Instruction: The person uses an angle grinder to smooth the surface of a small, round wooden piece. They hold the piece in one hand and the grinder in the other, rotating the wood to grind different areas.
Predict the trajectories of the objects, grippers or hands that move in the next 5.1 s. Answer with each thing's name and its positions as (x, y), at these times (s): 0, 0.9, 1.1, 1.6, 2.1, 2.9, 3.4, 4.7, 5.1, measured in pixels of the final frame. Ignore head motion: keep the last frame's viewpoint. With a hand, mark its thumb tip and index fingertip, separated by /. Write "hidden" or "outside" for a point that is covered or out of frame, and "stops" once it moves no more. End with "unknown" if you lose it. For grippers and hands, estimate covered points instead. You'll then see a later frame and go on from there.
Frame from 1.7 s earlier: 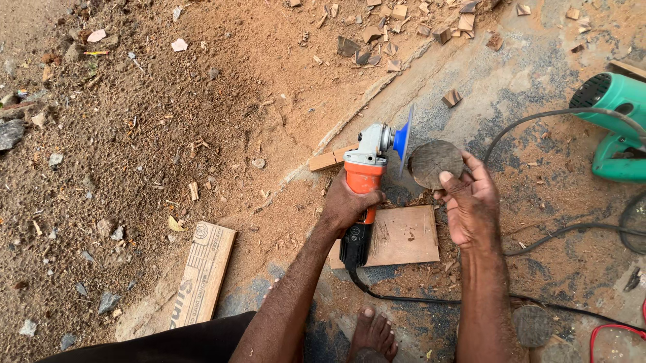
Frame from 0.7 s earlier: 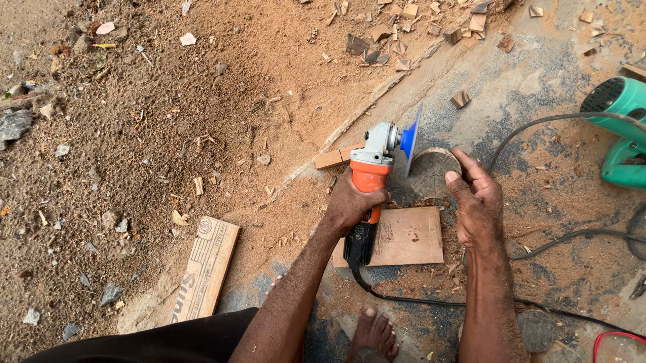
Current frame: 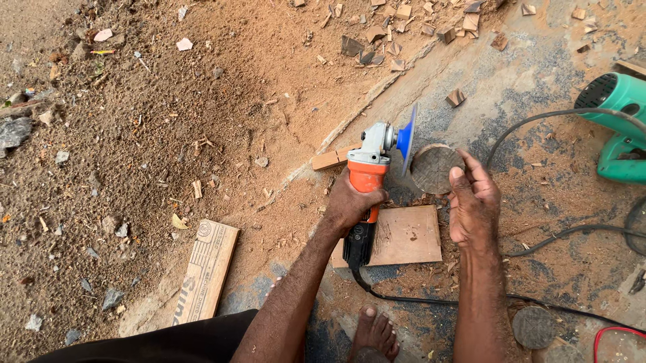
orange angle grinder: (366, 180) (355, 183) (353, 184) (352, 182) (357, 176) (359, 176) (358, 177) (368, 174) (368, 174)
round wooden disc: (437, 168) (421, 171) (418, 171) (416, 166) (419, 160) (421, 166) (422, 165) (432, 169) (434, 165)
left hand: (386, 199)/(372, 176) (375, 200)/(362, 181) (372, 200)/(360, 181) (371, 198)/(361, 177) (375, 197)/(359, 176) (377, 195)/(363, 173) (378, 196)/(363, 174) (386, 192)/(371, 169) (388, 194)/(373, 169)
right hand: (453, 173)/(458, 153) (434, 175)/(446, 154) (431, 172)/(440, 152) (429, 165)/(439, 147) (432, 163)/(441, 148) (426, 170)/(441, 145) (426, 170)/(441, 145) (437, 169)/(447, 146) (439, 162)/(448, 140)

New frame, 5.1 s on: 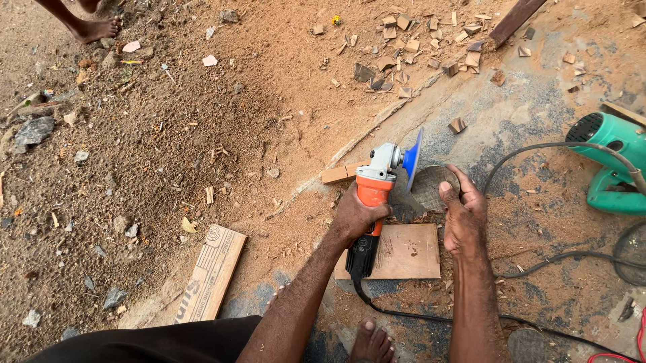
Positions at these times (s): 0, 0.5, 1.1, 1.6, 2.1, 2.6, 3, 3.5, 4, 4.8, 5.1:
orange angle grinder: (372, 194) (373, 193) (371, 198) (370, 197) (369, 198) (369, 197) (369, 197) (365, 201) stops
round wooden disc: (435, 189) (435, 204) (463, 227) (435, 183) (432, 199) (432, 193) (433, 202) (479, 275) (476, 264) (432, 201) (432, 199)
left hand: (391, 213)/(377, 189) (393, 214)/(378, 190) (388, 216)/(377, 196) (388, 214)/(377, 193) (387, 217)/(375, 196) (389, 216)/(377, 194) (388, 216)/(377, 194) (381, 217)/(372, 201) stops
right hand: (440, 185)/(449, 166) (444, 203)/(449, 183) (472, 234)/(469, 208) (434, 186)/(448, 164) (430, 200)/(446, 177) (434, 192)/(442, 173) (435, 199)/(440, 179) (495, 273)/(478, 261) (493, 273)/(480, 262) (432, 199)/(438, 178) (434, 190)/(437, 169)

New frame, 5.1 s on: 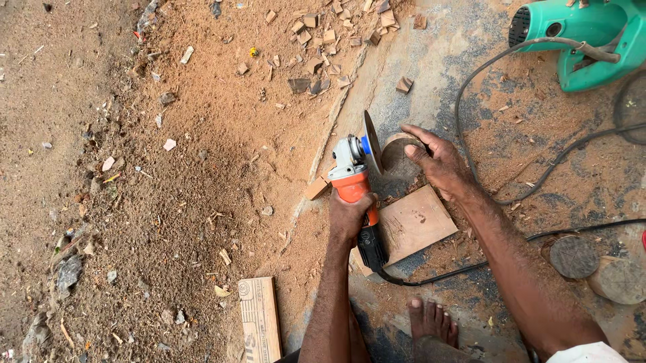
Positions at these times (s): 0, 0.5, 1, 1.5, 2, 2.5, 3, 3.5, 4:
orange angle grinder: (352, 189) (350, 189) (340, 195) (335, 192) (327, 191) (332, 187) (337, 181) (338, 196) (341, 195)
round wooden disc: (403, 156) (414, 173) (551, 305) (512, 303) (526, 325) (526, 325) hidden hidden hidden
round wooden disc: (573, 257) (573, 257) (573, 257) (573, 257) (573, 257) (578, 262) (457, 192) (390, 169) (391, 157)
left hand: (376, 195)/(360, 184) (374, 196)/(361, 184) (360, 202)/(350, 190) (357, 199)/(349, 188) (345, 201)/(337, 194) (404, 168)/(391, 170) (359, 182)/(348, 173) (358, 202)/(341, 188) (364, 205)/(344, 189)
right hand: (403, 146)/(400, 124) (417, 168)/(413, 144) (564, 309)/(576, 293) (504, 300)/(526, 278) (552, 286)/(592, 272) (576, 243)/(600, 221) (477, 196)/(467, 183) (394, 168)/(400, 142) (396, 162)/(407, 138)

